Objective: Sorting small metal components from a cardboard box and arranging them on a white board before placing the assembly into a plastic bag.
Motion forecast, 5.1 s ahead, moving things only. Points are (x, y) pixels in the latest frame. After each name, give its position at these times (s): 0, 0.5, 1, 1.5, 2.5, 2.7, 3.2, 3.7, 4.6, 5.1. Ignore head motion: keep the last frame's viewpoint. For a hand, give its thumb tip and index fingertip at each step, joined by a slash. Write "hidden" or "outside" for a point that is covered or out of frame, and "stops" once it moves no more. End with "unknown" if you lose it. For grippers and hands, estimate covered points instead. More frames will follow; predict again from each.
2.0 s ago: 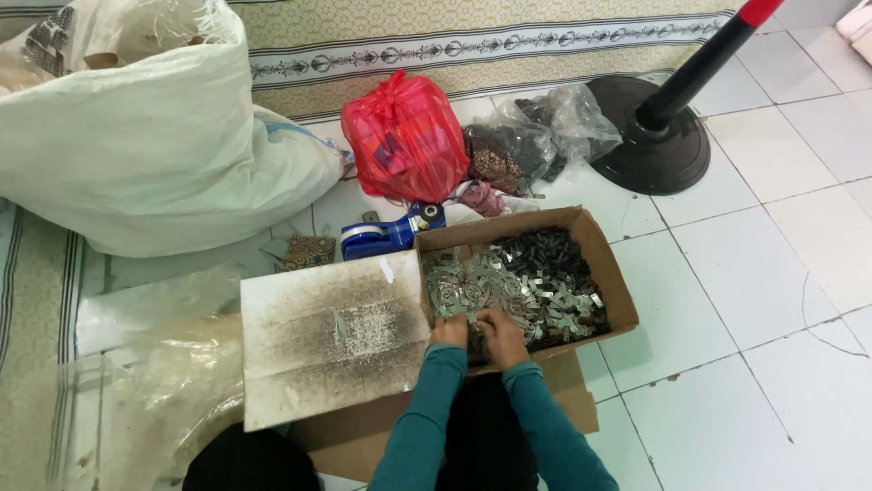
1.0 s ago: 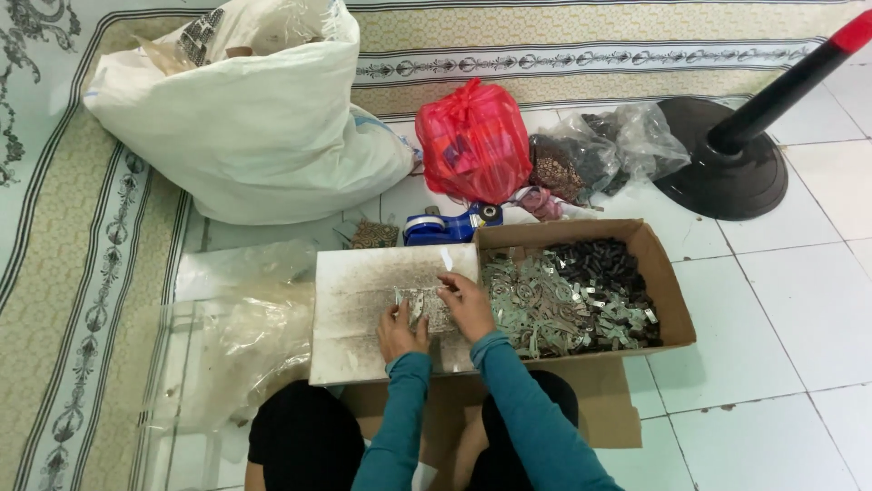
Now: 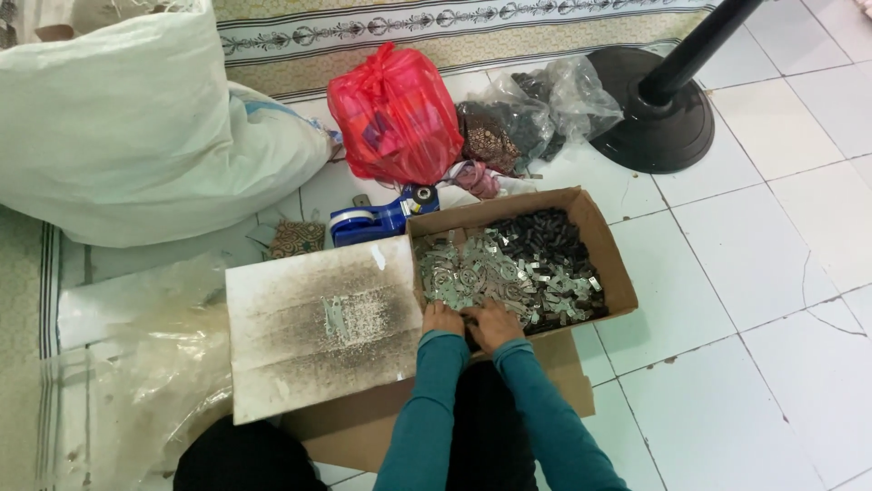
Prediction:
small flat metal piece: hidden (462, 313) (400, 317) (367, 310) hidden hidden hidden hidden hidden hidden
small flat metal piece: hidden hidden hidden hidden hidden (468, 312) (471, 308) (379, 319) hidden hidden
left hand: (453, 329)/(449, 327) (450, 316)/(449, 317) (395, 317)/(394, 314) (365, 316)/(369, 301) (454, 323)/(452, 324) (455, 324)/(451, 320) (457, 313)/(458, 312) (389, 323)/(383, 322) (447, 328)/(447, 332) (443, 323)/(443, 328)
right hand: (466, 323)/(461, 313) (468, 316)/(464, 315) (402, 312)/(404, 308) (422, 296)/(420, 290) (475, 317)/(468, 308) (475, 316)/(464, 305) (475, 309)/(476, 303) (379, 318)/(379, 304) (466, 323)/(459, 309) (461, 315)/(460, 310)

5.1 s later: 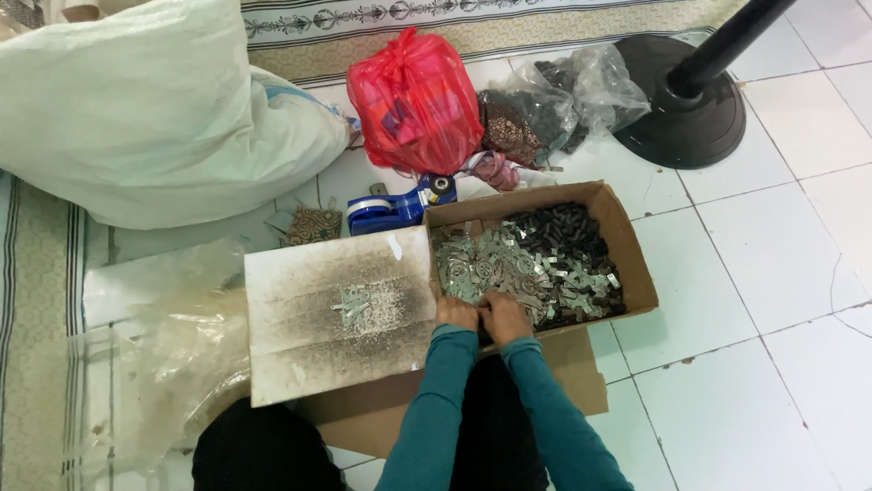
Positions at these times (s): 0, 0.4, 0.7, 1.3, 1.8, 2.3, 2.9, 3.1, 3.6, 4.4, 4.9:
small flat metal piece: (480, 303) (465, 306) (375, 313) hidden hidden hidden hidden hidden hidden hidden hidden
small flat metal piece: hidden hidden hidden hidden hidden (477, 319) (458, 327) (449, 324) hidden hidden hidden
small flat metal piece: hidden hidden hidden hidden hidden hidden hidden hidden hidden (469, 306) (372, 317)
left hand: (462, 315)/(461, 320) (466, 310)/(461, 310) (374, 323)/(372, 320) (468, 327)/(469, 327) (459, 335)/(458, 337) (464, 321)/(464, 315) (450, 319)/(449, 315) (442, 322)/(438, 317) (480, 332)/(482, 323) (462, 311)/(454, 290) (366, 330)/(363, 306)
right hand: (482, 308)/(481, 303) (470, 301)/(474, 289) (377, 318)/(375, 298) (485, 326)/(483, 318) (480, 331)/(476, 320) (480, 321)/(481, 319) (459, 330)/(458, 317) (452, 325)/(449, 315) (497, 305)/(493, 300) (480, 312)/(476, 295) (380, 329)/(372, 305)

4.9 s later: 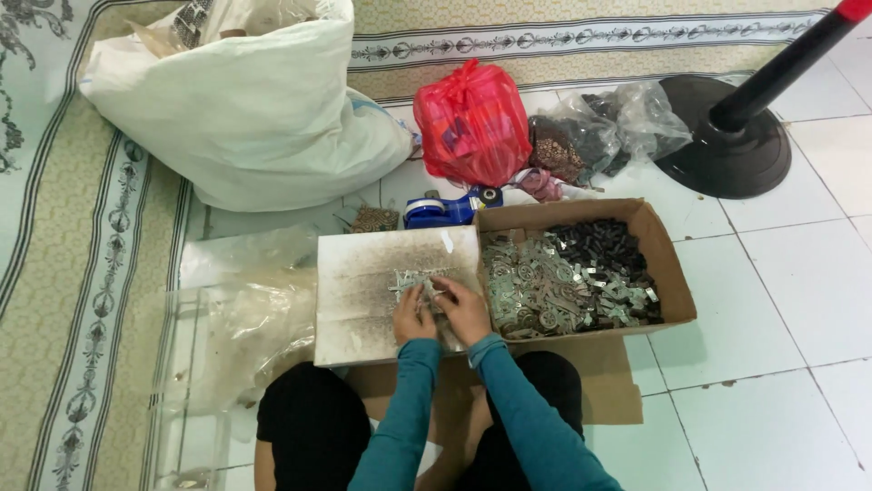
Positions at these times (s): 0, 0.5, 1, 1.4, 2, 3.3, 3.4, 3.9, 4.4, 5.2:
left hand: (420, 304)/(420, 282) (524, 315)/(527, 307) (548, 332)/(534, 333) (540, 317)/(534, 316) (466, 305)/(463, 290) (494, 320)/(496, 322) (501, 315)/(508, 300) (498, 299)/(510, 285) (493, 301)/(502, 271) (487, 306)/(492, 278)
right hand: (435, 299)/(431, 277) (557, 297)/(553, 287) (558, 308)/(558, 296) (553, 304)/(554, 300) (471, 290)/(471, 277) (516, 317)/(512, 312) (518, 308)/(520, 307) (514, 314)/(514, 308) (507, 309)/(514, 305) (510, 303)/(512, 302)

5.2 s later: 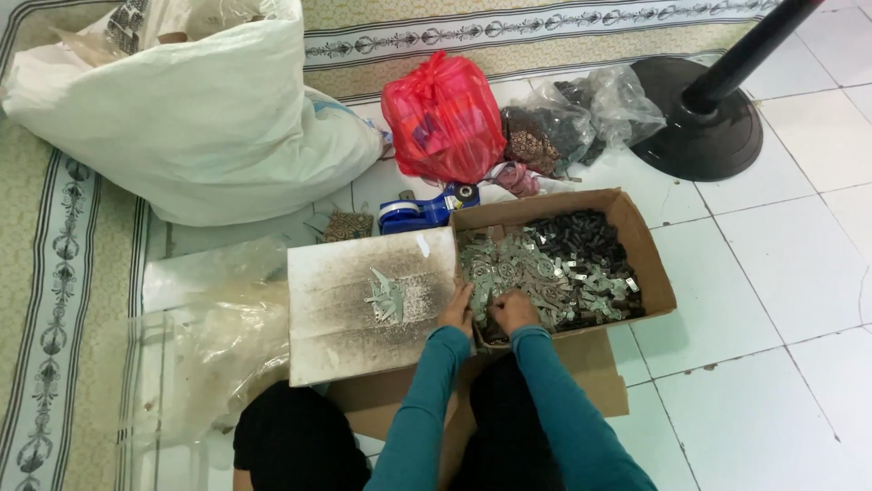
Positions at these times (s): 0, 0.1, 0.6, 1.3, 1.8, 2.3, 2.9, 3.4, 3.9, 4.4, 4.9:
small flat metal piece: (488, 307) (490, 306) (407, 302) hidden hidden hidden hidden hidden hidden hidden hidden
small flat metal piece: hidden hidden hidden (480, 301) (477, 294) (397, 302) hidden hidden hidden hidden hidden
small clear plastic bag: hidden hidden hidden hidden hidden hidden hidden hidden hidden (232, 373) (280, 452)
left hand: (468, 309)/(471, 281) (471, 309)/(472, 282) (393, 311)/(399, 294) (480, 334)/(480, 310) (466, 306)/(465, 291) (409, 316)/(408, 303) (481, 305)/(479, 301) (448, 326)/(458, 314) (293, 362)/(299, 348) (241, 395)/(251, 382) (246, 474)/(251, 464)
right hand: (491, 305)/(494, 304) (493, 301)/(497, 301) (419, 295)/(417, 290) (482, 297)/(479, 288) (485, 279)/(482, 273) (458, 270)/(453, 262) (484, 293)/(479, 284) (461, 294)/(464, 288) (353, 346)/(348, 338) (332, 394)/(328, 384) (332, 409)/(335, 361)

